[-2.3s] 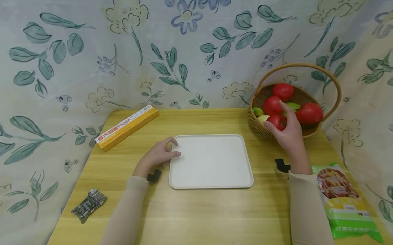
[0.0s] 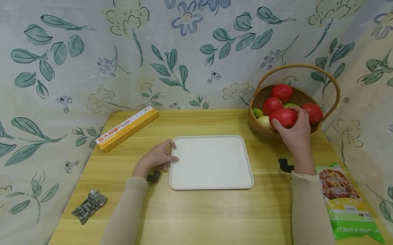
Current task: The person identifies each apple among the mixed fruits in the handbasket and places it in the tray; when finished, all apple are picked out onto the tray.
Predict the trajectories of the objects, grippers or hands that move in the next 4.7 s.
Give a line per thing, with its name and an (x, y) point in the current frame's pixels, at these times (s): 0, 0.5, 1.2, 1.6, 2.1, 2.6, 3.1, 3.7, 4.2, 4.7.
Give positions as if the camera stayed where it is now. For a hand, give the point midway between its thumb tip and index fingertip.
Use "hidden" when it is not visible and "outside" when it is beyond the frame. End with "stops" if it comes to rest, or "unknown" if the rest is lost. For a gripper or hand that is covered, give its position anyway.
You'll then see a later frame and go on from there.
red apple: (284, 118) (255, 123) (204, 135) (189, 142) (185, 145) stops
right hand: (287, 113) (258, 118) (208, 136) (191, 142) (187, 147) (187, 147) (187, 145) (263, 104) (304, 93) (302, 100)

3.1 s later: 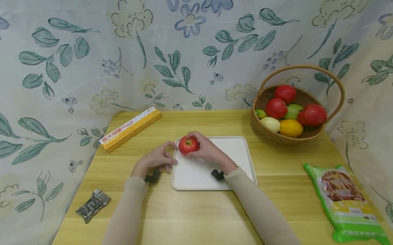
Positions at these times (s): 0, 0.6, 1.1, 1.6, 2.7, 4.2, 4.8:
red apple: (313, 115) (313, 115) (313, 115) (311, 114) (305, 112) (233, 142) (232, 144)
right hand: (190, 146) (265, 105) (308, 94) (306, 101) (306, 105) (234, 138) (233, 142)

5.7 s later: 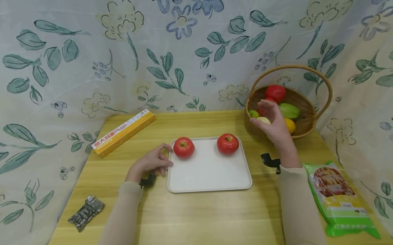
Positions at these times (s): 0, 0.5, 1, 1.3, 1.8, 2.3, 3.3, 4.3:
right hand: (260, 110) (285, 86) (288, 80) (286, 81) (283, 84) (281, 85) (284, 81) (280, 84)

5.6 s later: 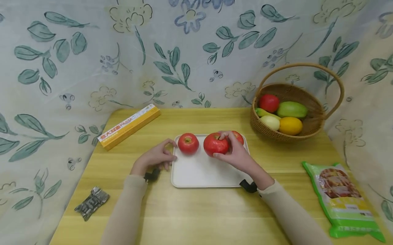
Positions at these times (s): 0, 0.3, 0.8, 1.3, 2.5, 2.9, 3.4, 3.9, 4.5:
red apple: (216, 145) (202, 160) (192, 168) (189, 171) stops
right hand: (220, 147) (206, 163) (193, 171) (191, 176) (240, 120) (281, 85) (287, 79) (280, 86) (272, 97)

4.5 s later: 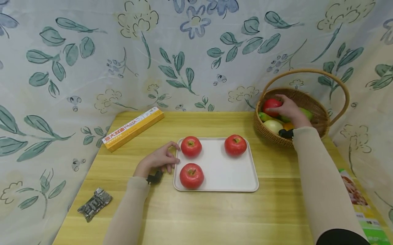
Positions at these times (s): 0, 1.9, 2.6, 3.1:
red apple: (273, 108) (279, 104) (265, 118) hidden
right hand: (276, 102) (281, 91) (267, 111) unknown

